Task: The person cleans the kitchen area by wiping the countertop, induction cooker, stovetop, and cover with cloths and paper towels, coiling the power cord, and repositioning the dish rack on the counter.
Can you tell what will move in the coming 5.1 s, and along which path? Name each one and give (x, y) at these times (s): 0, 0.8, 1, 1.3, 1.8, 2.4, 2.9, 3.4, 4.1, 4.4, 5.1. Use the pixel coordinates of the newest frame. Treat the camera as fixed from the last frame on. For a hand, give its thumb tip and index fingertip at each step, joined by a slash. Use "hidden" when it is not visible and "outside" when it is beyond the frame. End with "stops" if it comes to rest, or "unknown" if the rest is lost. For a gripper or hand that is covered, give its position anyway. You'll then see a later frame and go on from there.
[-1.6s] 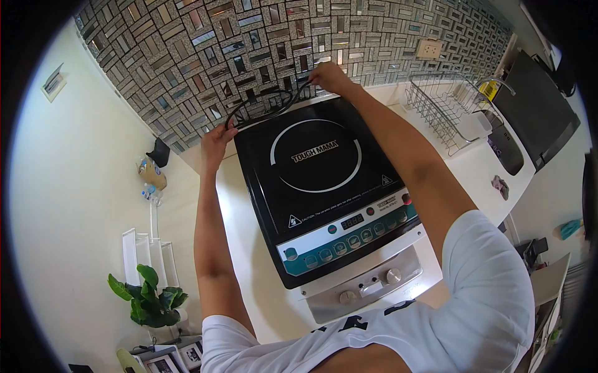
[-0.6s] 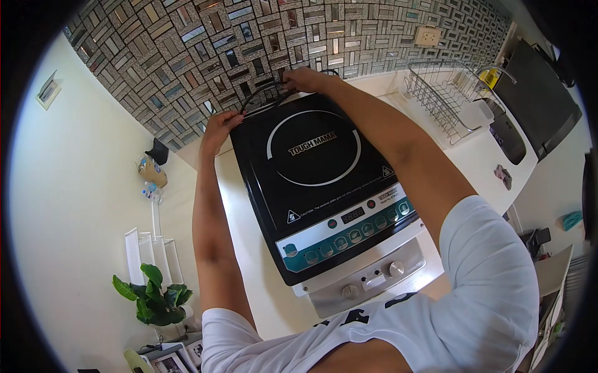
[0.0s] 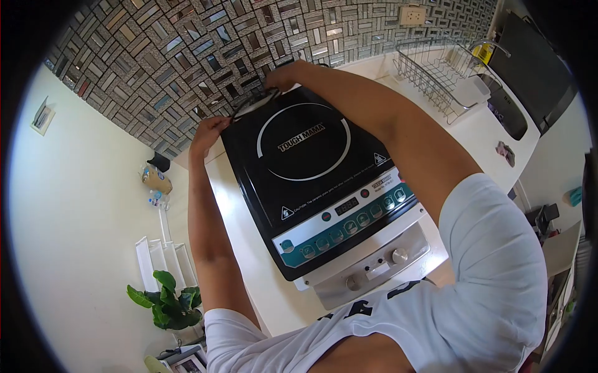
black power cord: (255, 101) (304, 79) stops
wire dish rack with tray: (441, 80) (441, 80) (441, 80) (441, 80) (441, 80) (444, 86) (453, 89) (468, 88) (469, 78) (459, 84) (450, 79)
left hand: (228, 120)/(232, 118) (250, 127)/(243, 112) (396, 151)/(390, 123) (527, 172)/(528, 156) (482, 127)/(481, 127) (459, 113)/(455, 111) (465, 121)/(461, 118) (486, 122)/(483, 114) (492, 110)/(483, 103) (482, 117)/(467, 113) (479, 119)/(461, 113)
right hand: (282, 85)/(270, 87) (440, 168)/(436, 158) (444, 205)/(437, 199) (473, 147)/(471, 146) (504, 120)/(503, 120) (490, 148)/(487, 147) (487, 110)/(484, 109) (456, 174)/(446, 174) (433, 73)/(431, 70) (463, 82)/(461, 80) (480, 123)/(477, 119)

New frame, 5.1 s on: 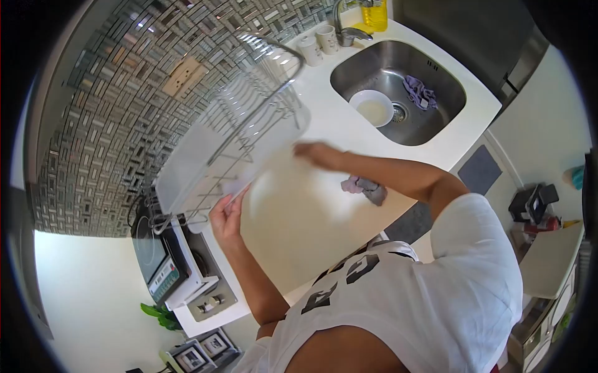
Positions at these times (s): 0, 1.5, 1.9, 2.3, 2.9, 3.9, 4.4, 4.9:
wire dish rack with tray: (222, 140) (203, 145) (213, 147) (219, 141) (214, 143) (251, 130) (267, 133) (271, 133)
pink and gray cloth: (365, 188) (365, 188) (365, 188) (365, 188) (365, 188) (322, 87) (359, 122) (366, 127)
crumpled paper towel: hidden hidden hidden (402, 125) (404, 165) stops
left hand: (228, 198)/(232, 183) (207, 215)/(208, 199) (212, 217)/(212, 202) (216, 205)/(220, 189) (212, 211)/(215, 194) (255, 192)/(248, 178) (275, 187)/(272, 172) (279, 184)/(285, 175)
right hand: (308, 155)/(299, 154) (306, 97)/(305, 97) (376, 85)/(372, 82) (406, 122)/(401, 117) (374, 186)/(352, 180) (313, 90)/(323, 76) (351, 115)/(364, 114) (359, 118)/(372, 121)

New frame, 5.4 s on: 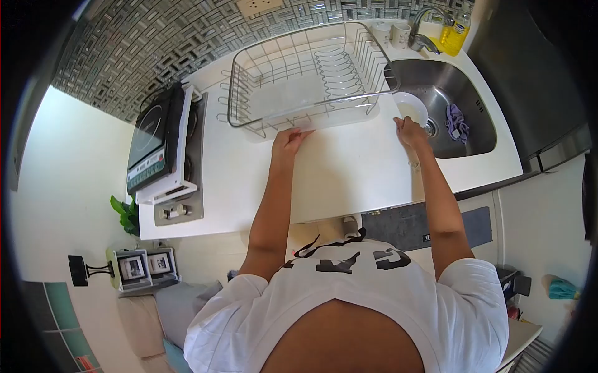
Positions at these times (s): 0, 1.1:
wire dish rack with tray: (308, 82) (276, 117)
pink and gray cloth: (400, 127) (208, 217)
left hand: (296, 129)/(299, 127) (211, 257)/(212, 245)
right hand: (397, 116)/(406, 122) (216, 223)/(207, 219)

